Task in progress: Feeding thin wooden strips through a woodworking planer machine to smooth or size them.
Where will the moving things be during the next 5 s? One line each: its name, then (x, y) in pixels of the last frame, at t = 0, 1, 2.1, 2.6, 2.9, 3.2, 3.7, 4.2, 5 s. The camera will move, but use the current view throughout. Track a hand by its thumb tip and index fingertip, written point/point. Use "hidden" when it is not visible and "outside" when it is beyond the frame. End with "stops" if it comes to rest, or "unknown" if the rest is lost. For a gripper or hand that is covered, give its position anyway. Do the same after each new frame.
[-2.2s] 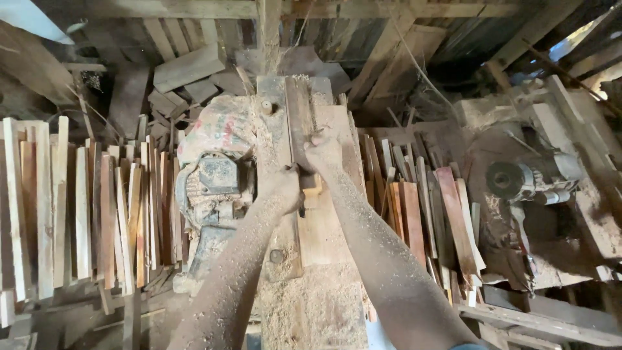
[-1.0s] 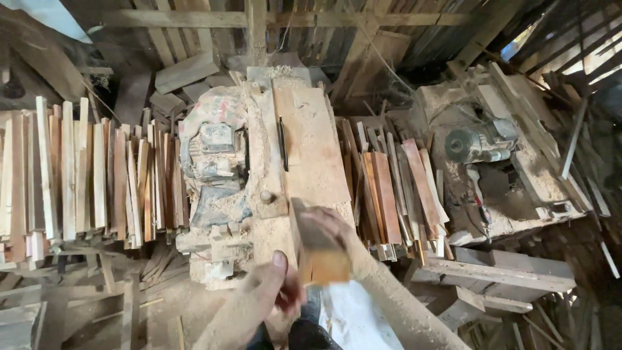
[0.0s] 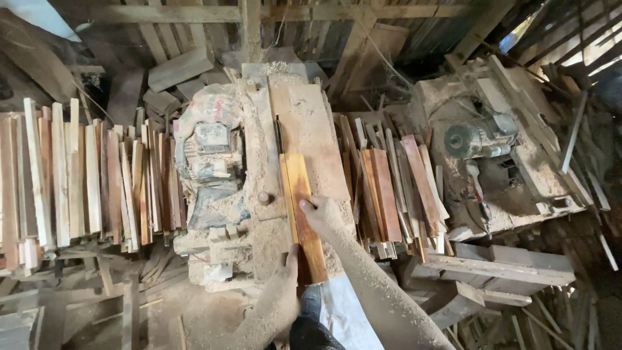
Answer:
orange-brown wooden board: (303, 218) (301, 190) (294, 146) (290, 129) (289, 120) (289, 115) (301, 206) (339, 206) (410, 192)
left hand: (287, 297)/(296, 244) (289, 257)/(294, 215) (283, 199)/(287, 183) (278, 179)/(285, 160) (278, 171)/(284, 146) (284, 169)/(285, 142) (310, 272)/(290, 252) (342, 268)/(333, 247) (408, 200)/(393, 211)
right hand: (301, 199)/(310, 211) (298, 176)/(305, 181) (290, 164)/(295, 169) (291, 145)/(296, 149) (287, 135)/(291, 139) (285, 134)/(294, 136) (302, 226)/(304, 231) (344, 219)/(345, 232) (413, 204)/(412, 206)

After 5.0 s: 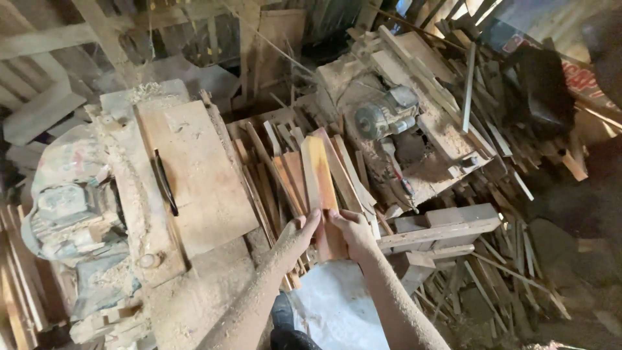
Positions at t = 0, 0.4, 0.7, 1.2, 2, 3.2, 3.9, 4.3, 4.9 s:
orange-brown wooden board: (322, 197) (281, 233) (259, 274) (211, 293) (205, 266) (203, 257) (195, 240) (189, 231) (186, 223)
left hand: (318, 209)/(313, 219) (280, 226)/(269, 195) (237, 258)/(239, 243) (223, 328)/(220, 324) outside/(211, 301) (213, 331)/(214, 289) (213, 317)/(202, 270) (207, 305)/(193, 261) (194, 300)/(188, 253)
right hand: (325, 211)/(328, 211) (293, 226)/(284, 223) (244, 239)/(245, 240) (196, 265)/(200, 267) (182, 253)/(194, 247) (175, 247)/(192, 251) (167, 227)/(186, 230) (162, 219)/(180, 225) (196, 224)/(196, 232)

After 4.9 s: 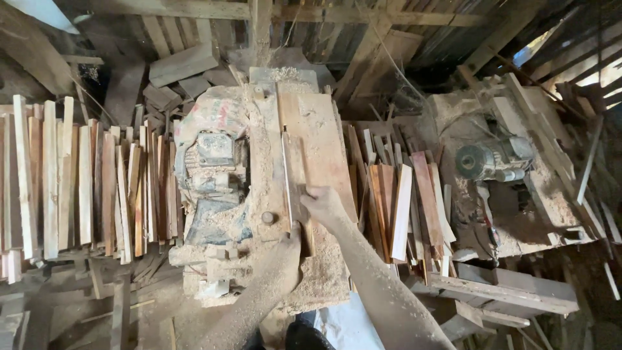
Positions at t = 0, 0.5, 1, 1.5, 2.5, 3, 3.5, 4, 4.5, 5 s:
orange-brown wooden board: (299, 196) (297, 189) (295, 182) (295, 173) (295, 163) (294, 160) (294, 157) (292, 151) (292, 148) (291, 145)
left hand: (290, 265)/(296, 222) (294, 256)/(295, 218) (297, 248)/(291, 210) (292, 238)/(292, 201) (287, 225)/(290, 198) (285, 222)/(290, 192) (284, 217)/(289, 188) (286, 212)/(288, 188) (284, 208)/(288, 188) (283, 202)/(288, 182)
right hand: (303, 199)/(303, 206) (299, 197)/(306, 208) (299, 198)/(305, 191) (294, 185)/(301, 181) (298, 177)/(305, 173) (298, 173)/(305, 170) (298, 169)/(304, 166) (296, 166)/(302, 163) (292, 163)/(298, 158) (291, 163)/(299, 155)

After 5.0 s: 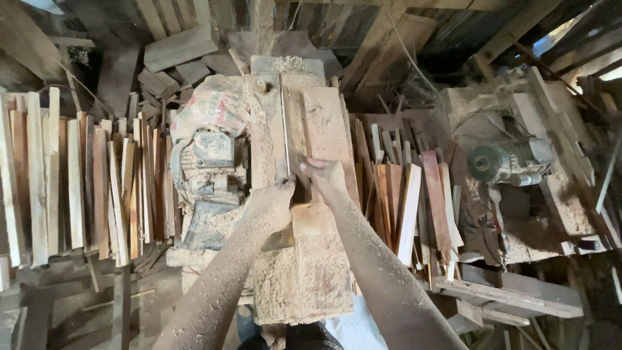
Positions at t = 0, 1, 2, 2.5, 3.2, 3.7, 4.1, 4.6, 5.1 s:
orange-brown wooden board: (296, 145) (296, 135) (295, 129) (294, 127) (294, 118) (295, 108) (295, 141) (308, 272) (349, 264)
left hand: (286, 209)/(292, 187) (285, 199)/(290, 180) (284, 189)/(290, 161) (288, 184)/(290, 159) (290, 176)/(290, 152) (284, 163)/(288, 143) (297, 199)/(298, 185) (312, 327)/(309, 342) (310, 328)/(290, 316)
right hand: (296, 163)/(304, 154) (295, 152)/(303, 144) (292, 146)/(300, 138) (294, 145)/(303, 138) (295, 136)/(303, 130) (295, 125)/(303, 118) (294, 168)/(304, 160) (317, 300)/(317, 303) (315, 305)/(318, 284)

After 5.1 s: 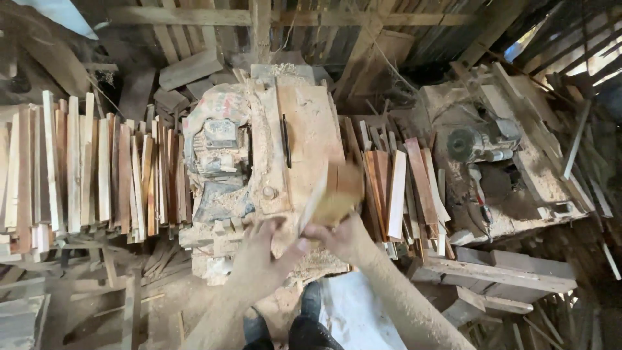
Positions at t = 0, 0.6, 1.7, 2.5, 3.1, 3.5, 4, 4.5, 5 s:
orange-brown wooden board: (331, 197) (302, 217) (301, 205) (297, 170) (295, 151) (292, 136) (289, 117) (290, 119) (302, 208)
left hand: (301, 247)/(284, 240) (317, 262)/(296, 253) (287, 271)/(297, 234) (288, 232)/(292, 191) (282, 210)/(290, 185) (284, 189)/(289, 167) (283, 170)/(287, 147) (285, 172)/(288, 150) (319, 272)/(304, 256)
right hand: (304, 228)/(308, 219) (287, 210)/(303, 211) (286, 197)/(303, 205) (298, 186)/(307, 195) (300, 174)/(302, 179) (295, 152)/(297, 152) (292, 132)/(298, 132) (290, 140)/(297, 139) (307, 227)/(319, 240)

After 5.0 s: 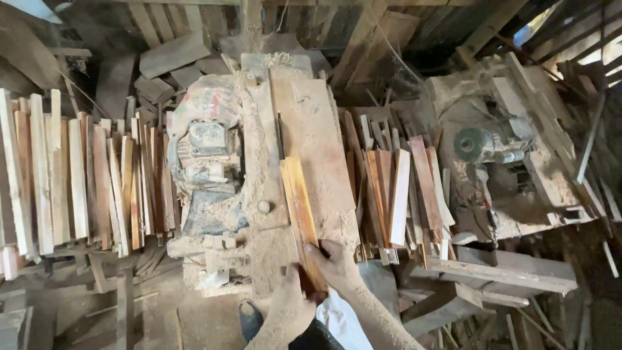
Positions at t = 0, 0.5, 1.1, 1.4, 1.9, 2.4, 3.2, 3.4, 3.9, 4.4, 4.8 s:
orange-brown wooden board: (301, 224) (345, 214) (416, 178) (368, 198) (302, 230) (295, 227) (293, 202) (292, 196) (290, 185) (288, 173) (288, 169)
thin pale wooden strip: hidden hidden (424, 187) (397, 199) stops
left hand: (321, 295)/(304, 276) (330, 274)/(334, 249) (416, 230)/(410, 213) (378, 255)/(379, 236) (311, 299)/(309, 276) (299, 303)/(294, 254) (294, 272)/(295, 229) (295, 269)/(294, 224) (289, 257)/(294, 217) (286, 240)/(291, 206) (283, 231)/(289, 210)
right hand: (308, 245)/(321, 260) (359, 225)/(360, 242) (405, 204)/(412, 204) (360, 226)/(372, 209) (298, 234)/(307, 230) (288, 227)/(297, 237) (283, 202)/(290, 209) (283, 197)/(287, 202) (281, 184)/(286, 189) (280, 172)/(283, 171) (273, 180)/(291, 188)

